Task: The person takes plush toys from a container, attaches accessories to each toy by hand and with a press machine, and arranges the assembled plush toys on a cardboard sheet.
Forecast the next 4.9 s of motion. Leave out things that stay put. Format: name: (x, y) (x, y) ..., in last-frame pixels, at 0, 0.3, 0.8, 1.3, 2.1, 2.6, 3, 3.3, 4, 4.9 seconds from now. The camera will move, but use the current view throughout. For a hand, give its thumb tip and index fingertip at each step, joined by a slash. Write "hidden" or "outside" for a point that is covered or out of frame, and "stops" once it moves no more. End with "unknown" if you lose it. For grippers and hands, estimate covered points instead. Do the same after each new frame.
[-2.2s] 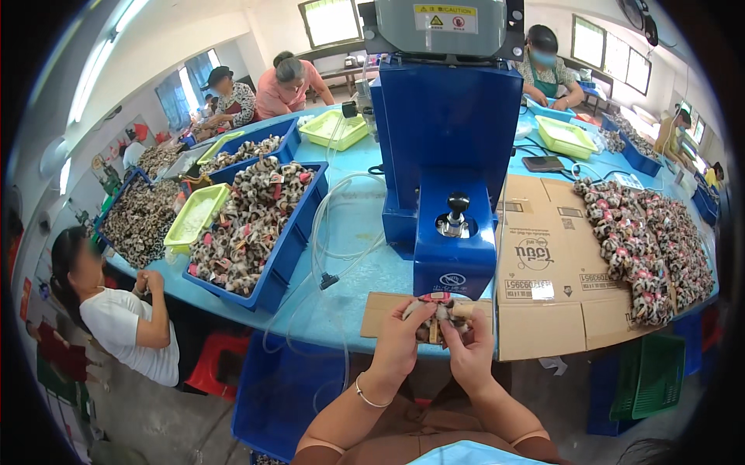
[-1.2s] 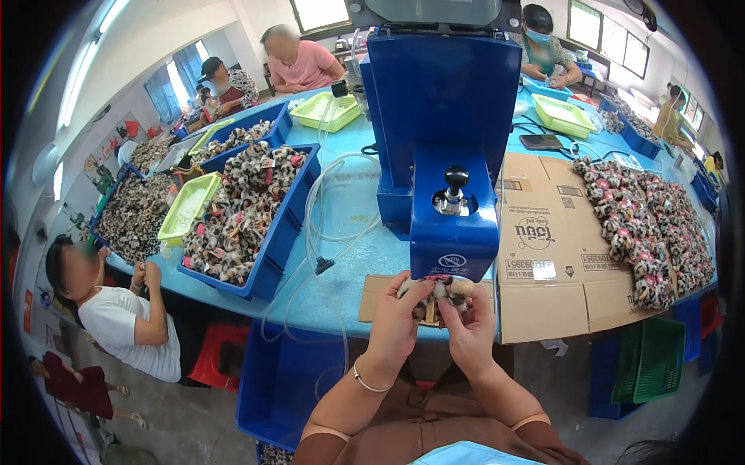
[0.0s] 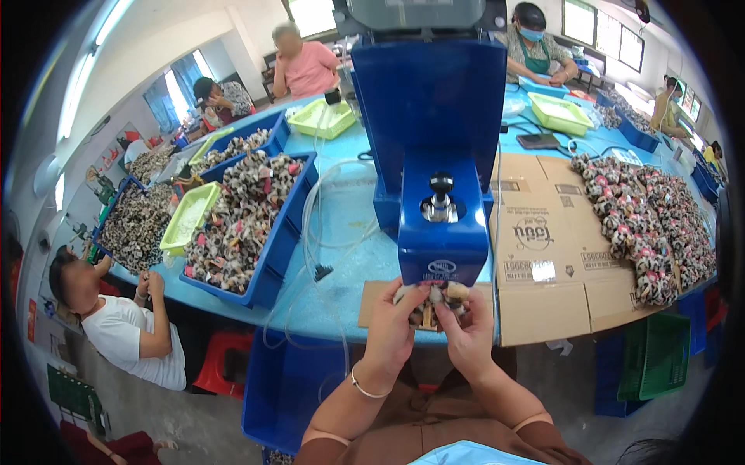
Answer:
leopard-print plush toy with pink tag: (435, 306) (434, 306) (436, 304) (442, 305) (446, 303) (436, 302) (439, 302) (438, 311) (375, 339) (411, 338)
left hand: (425, 287)/(425, 275) (425, 290)/(425, 280) (426, 285)/(425, 278) (433, 286)/(434, 278) (435, 281)/(439, 275) (424, 283)/(429, 275) (426, 283)/(433, 276) (425, 316)/(432, 303) unknown
right hand: (438, 310)/(443, 294) (438, 311)/(443, 295) (440, 308)/(447, 294) (447, 309)/(455, 294) (450, 299)/(458, 291) (441, 298)/(445, 284) (442, 302)/(444, 289) (450, 315)/(453, 297) (386, 338)/(376, 319) (410, 338)/(402, 321)

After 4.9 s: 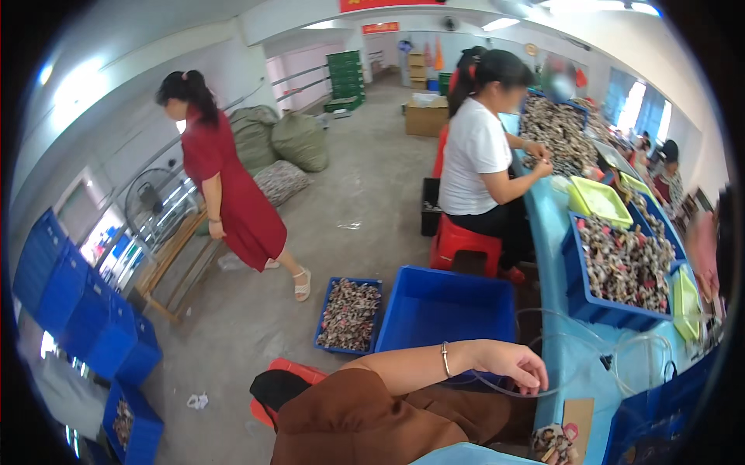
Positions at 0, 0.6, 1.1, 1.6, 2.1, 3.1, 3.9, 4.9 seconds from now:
leopard-print plush toy with pink tag: (555, 444) (560, 438) (555, 426) (554, 423) (555, 423) (555, 433) (576, 437) (605, 340)
right hand: (557, 443)/(571, 434) (556, 430)/(568, 420) (553, 423)/(564, 412) (551, 421)/(561, 411) (552, 421)/(561, 410) (553, 430)/(561, 420) (543, 453)/(557, 454) (543, 463)/(552, 460)

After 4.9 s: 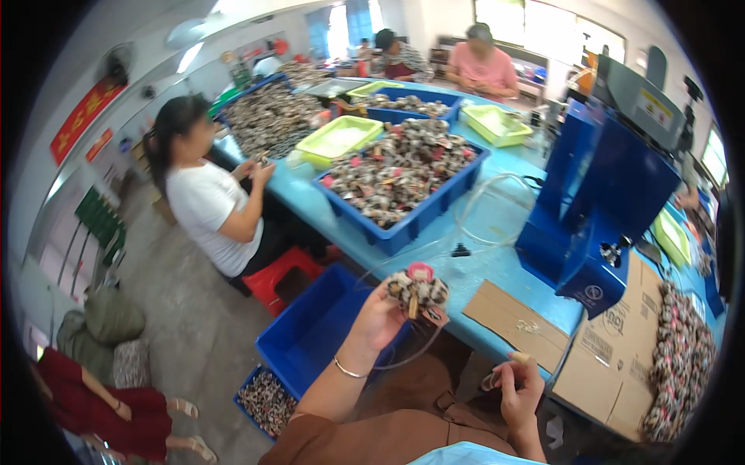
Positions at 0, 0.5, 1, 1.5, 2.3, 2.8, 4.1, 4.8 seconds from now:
leopard-print plush toy with pink tag: (417, 291) (400, 271) (538, 361) (649, 401) (655, 397) (657, 420) stops
leopard-print plush toy with pink tag: hidden hidden hidden hidden hidden hidden (441, 195) (499, 384)
left hand: (404, 291)/(417, 275) (390, 275)/(391, 252) (526, 371)/(535, 351) (503, 352)/(509, 347) (504, 328)/(508, 329) (487, 308)/(496, 304) (433, 198)/(434, 194) (511, 370)/(518, 366)
right hand: (506, 368)/(510, 359) (515, 365)/(521, 355) (539, 375)/(551, 366) (645, 408)/(655, 402) (654, 411)/(664, 404) (514, 374)/(510, 351) (489, 371)/(492, 361) (508, 379)/(510, 377)

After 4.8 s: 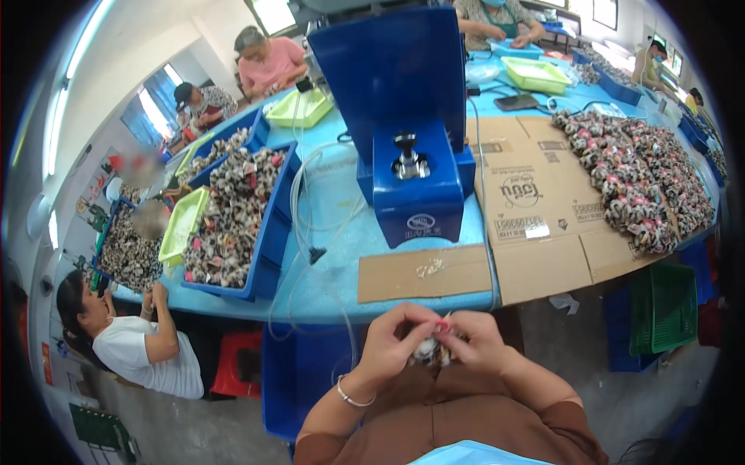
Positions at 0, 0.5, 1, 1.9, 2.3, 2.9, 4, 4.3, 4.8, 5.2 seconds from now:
leopard-print plush toy with pink tag: (432, 348) (433, 328) (435, 335) (423, 280) (421, 270) stops
left hand: (432, 329)/(436, 321) (437, 331)/(436, 316) (443, 335)/(444, 328) (423, 276)/(427, 273) (420, 260)/(420, 258) (416, 254)/(415, 248) (419, 255)/(416, 248) (424, 251)/(422, 242) (422, 245)/(421, 235) (410, 250)/(411, 241)
right hand: (439, 336)/(441, 333) (442, 321)/(446, 313) (439, 322)/(450, 320) (437, 297)/(437, 284) (432, 278)/(434, 268) unknown

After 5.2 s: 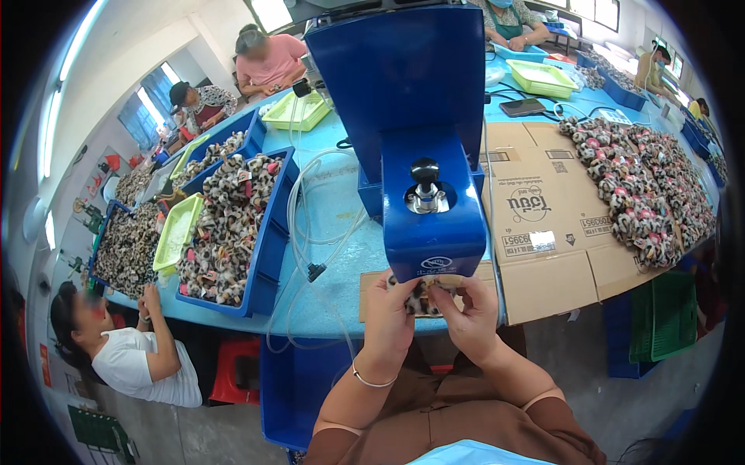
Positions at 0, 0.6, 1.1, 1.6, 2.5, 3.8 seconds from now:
leopard-print plush toy with pink tag: (426, 298) (431, 297) (612, 268) (632, 256) (643, 257) (643, 257)
leopard-print plush toy with pink tag: hidden hidden hidden hidden (213, 185) (364, 360)
left hand: (416, 274)/(417, 263) (406, 298)/(415, 282) (529, 323)/(532, 299) (477, 323)/(482, 310) (224, 185)/(204, 177) (357, 350)/(355, 353)
right hand: (433, 290)/(439, 287) (451, 302)/(464, 283) (620, 277)/(623, 271) (640, 263)/(646, 257) (577, 282)/(591, 266) (378, 353)/(379, 345)

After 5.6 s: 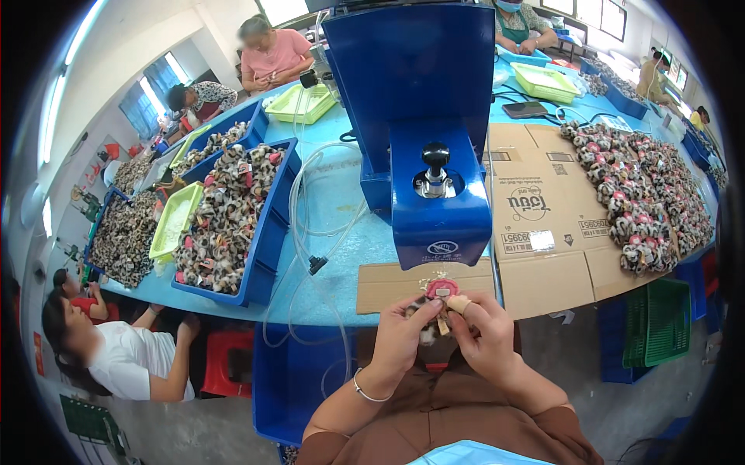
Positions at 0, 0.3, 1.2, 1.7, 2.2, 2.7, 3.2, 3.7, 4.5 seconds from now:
leopard-print plush toy with pink tag: (435, 310) (430, 299) (426, 291) (426, 290) (426, 291) (433, 292) (436, 288) (426, 289) (485, 300)
left hand: (436, 300)/(442, 292) (431, 288)/(435, 280) (424, 273)/(426, 265) (425, 272)/(425, 263) (423, 273)/(424, 265) (434, 272)/(435, 264) (434, 261)/(434, 252) (420, 267)/(420, 257) (478, 297)/(479, 283)
right hand: (452, 315)/(453, 301) (448, 303)/(449, 287) (443, 285)/(445, 274) (445, 282)/(445, 274) (443, 284)/(446, 275) (451, 284)/(453, 272) (452, 279)/(454, 265) (440, 279)/(444, 275) (492, 314)/(506, 296)

